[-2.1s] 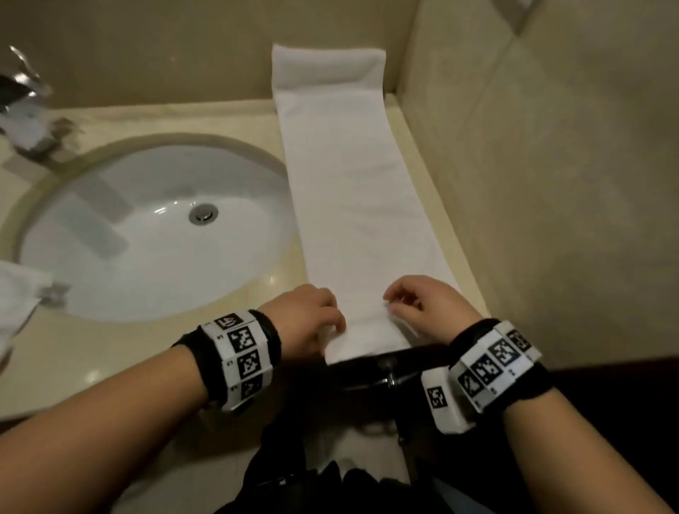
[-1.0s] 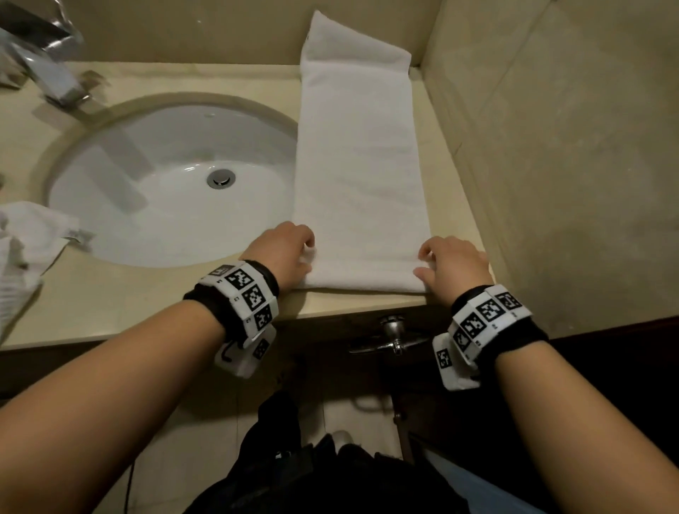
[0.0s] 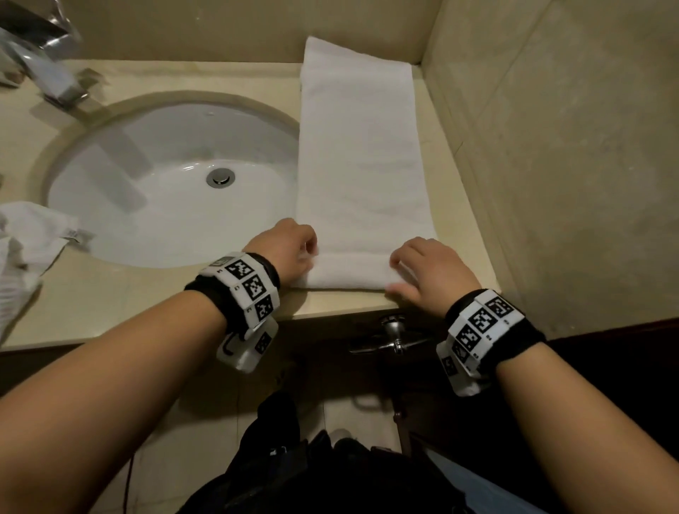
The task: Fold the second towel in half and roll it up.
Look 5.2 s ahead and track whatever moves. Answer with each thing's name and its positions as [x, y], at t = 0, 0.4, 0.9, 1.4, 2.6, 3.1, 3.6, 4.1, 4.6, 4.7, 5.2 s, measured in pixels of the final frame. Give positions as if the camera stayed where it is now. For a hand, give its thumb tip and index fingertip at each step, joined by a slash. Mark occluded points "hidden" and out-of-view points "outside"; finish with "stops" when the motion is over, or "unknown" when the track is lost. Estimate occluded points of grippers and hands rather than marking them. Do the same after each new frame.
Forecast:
white hand towel: [363, 180] [364, 172] [357, 158] [351, 142] [358, 120] [359, 127] [361, 131] [361, 140] [360, 141] [362, 142] [358, 147]
left hand: [311, 256]/[312, 249] [321, 247]/[324, 234] [337, 235]/[335, 214] [328, 196]/[332, 179] [343, 161]/[344, 135] [346, 153]/[340, 142] [348, 155]/[345, 135] [352, 154]/[349, 141] [347, 151]/[351, 135] [341, 161]/[352, 119] [345, 149]/[351, 111]
right hand: [391, 283]/[395, 264] [404, 241]/[402, 230] [396, 220]/[393, 218] [382, 202]/[380, 196] [377, 150]/[374, 144] [376, 154]/[379, 147] [370, 157]/[373, 138] [373, 161]/[382, 146] [373, 159]/[379, 139] [372, 142]/[379, 141] [370, 141]/[379, 141]

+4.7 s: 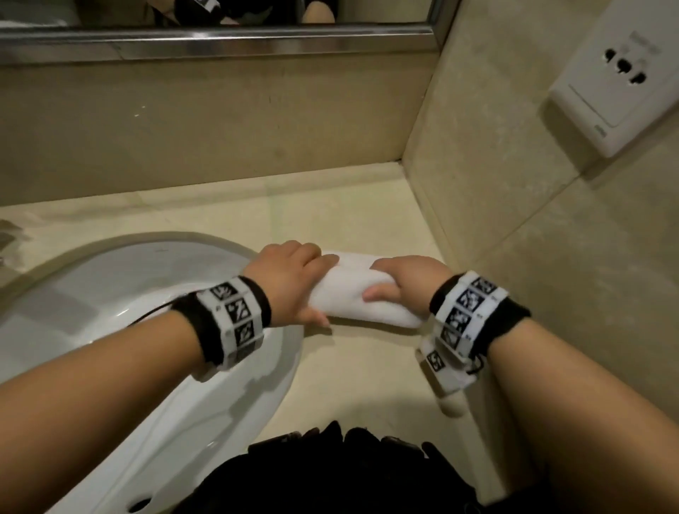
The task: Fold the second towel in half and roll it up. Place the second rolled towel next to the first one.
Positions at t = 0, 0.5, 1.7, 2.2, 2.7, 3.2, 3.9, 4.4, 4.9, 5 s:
white hand towel: [348, 290] [344, 299] [340, 281] [344, 281] [346, 304] [334, 323] outside outside outside outside
left hand: [326, 324]/[333, 261] [329, 312]/[331, 251] [308, 317]/[323, 241] [314, 321]/[330, 244] [292, 330]/[318, 281] [271, 366]/[291, 302] outside outside outside outside
right hand: [360, 295]/[367, 279] [358, 293]/[368, 277] [367, 283]/[365, 256] [380, 292]/[373, 266] [390, 332]/[374, 286] [380, 374]/[366, 324] outside outside outside outside

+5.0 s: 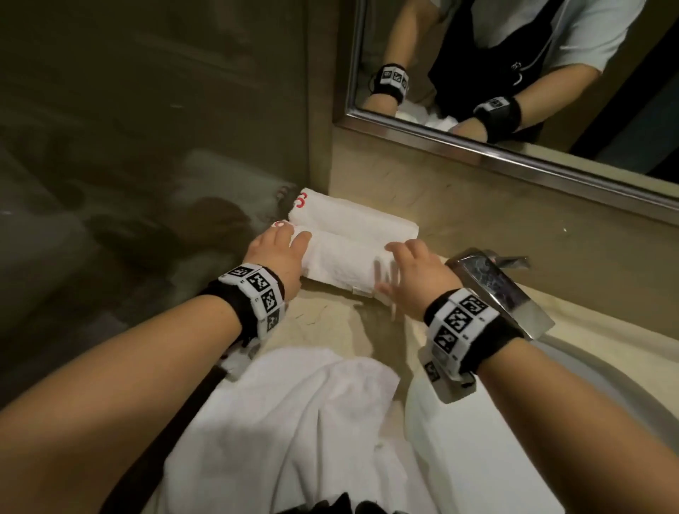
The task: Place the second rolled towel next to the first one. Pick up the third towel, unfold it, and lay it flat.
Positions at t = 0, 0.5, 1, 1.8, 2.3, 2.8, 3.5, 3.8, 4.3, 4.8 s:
white hand towel: [337, 261] [339, 240] stops
white hand towel: [292, 435] [312, 436] [373, 447] outside outside outside outside outside outside outside
left hand: [299, 276]/[306, 231] outside/[275, 416] outside/[406, 487] unknown
right hand: [375, 281]/[386, 244] [363, 439]/[359, 392] [513, 508]/[498, 483] unknown

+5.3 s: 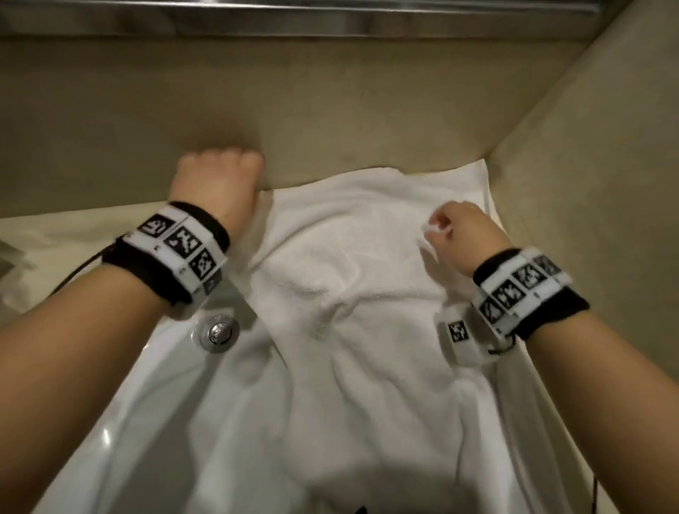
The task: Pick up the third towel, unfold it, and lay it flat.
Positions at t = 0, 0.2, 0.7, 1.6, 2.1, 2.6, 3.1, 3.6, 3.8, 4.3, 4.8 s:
white hand towel: [377, 334] [372, 346] [381, 353] outside [457, 508] outside outside outside outside outside outside
left hand: [264, 186]/[253, 173] [260, 268]/[253, 264] [251, 264]/[259, 267] outside outside/[404, 498] outside/[461, 496] outside outside outside outside outside
right hand: [426, 226]/[429, 218] [463, 292]/[464, 281] [489, 327]/[491, 319] outside outside outside outside outside outside outside outside

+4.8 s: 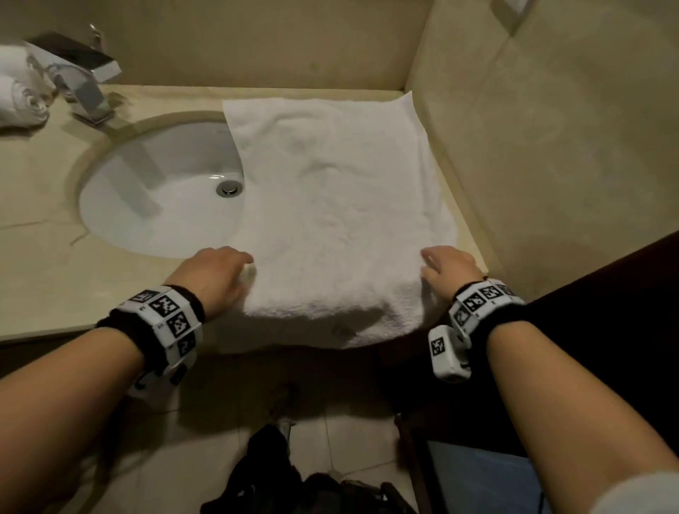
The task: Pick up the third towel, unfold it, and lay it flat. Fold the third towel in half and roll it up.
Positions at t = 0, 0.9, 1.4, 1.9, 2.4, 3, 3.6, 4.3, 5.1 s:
white hand towel: [334, 228] [342, 220] [329, 224] [323, 203] [313, 183] [311, 187] [333, 208] [328, 207] [295, 186]
left hand: [250, 272]/[250, 268] [233, 295]/[232, 293] [242, 165]/[220, 160] [232, 140]/[234, 138] [213, 102]/[215, 107] [209, 101]/[201, 106] [268, 259]/[271, 250] [205, 314]/[226, 296] [255, 261]/[277, 252]
right hand: [426, 267]/[425, 256] [459, 236]/[465, 216] [382, 152]/[386, 148] [400, 153]/[405, 148] [404, 138]/[404, 136] [394, 131]/[398, 129] [450, 257]/[455, 255] [382, 287]/[383, 294] [334, 333]/[333, 319]

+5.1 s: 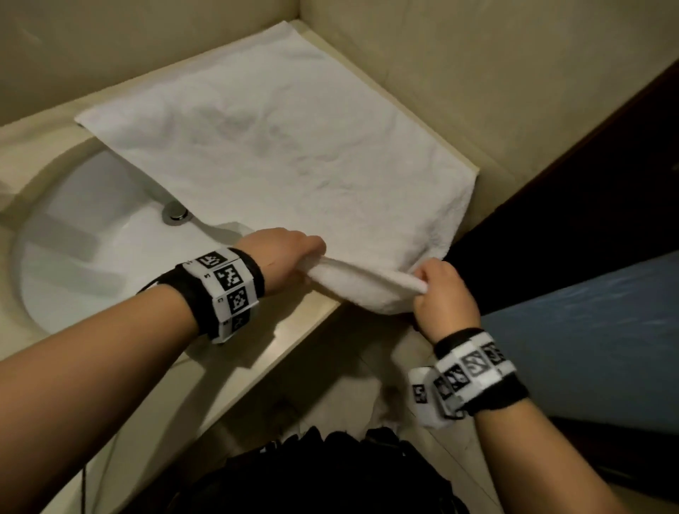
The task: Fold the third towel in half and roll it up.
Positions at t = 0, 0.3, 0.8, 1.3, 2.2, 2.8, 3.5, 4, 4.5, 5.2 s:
white hand towel: [308, 175] [316, 176] [341, 157] [350, 139] [323, 100] [332, 128] [320, 119] [321, 123] [331, 124] [348, 139]
left hand: [313, 270]/[325, 250] [312, 258]/[311, 251] [333, 171]/[332, 171] [369, 131]/[372, 129] [195, 39]/[208, 42] [232, 71]/[215, 77] [209, 62]/[213, 61] [208, 57]/[198, 52] [238, 73]/[232, 76] [287, 104]/[278, 103]
right hand: [422, 289]/[413, 279] [474, 277]/[457, 275] [498, 271]/[491, 262] [487, 189]/[487, 177] [233, 89]/[239, 90] [324, 66]/[331, 64] [317, 47]/[325, 54] [310, 42]/[321, 51] [346, 60]/[345, 73] [374, 85]/[373, 98]

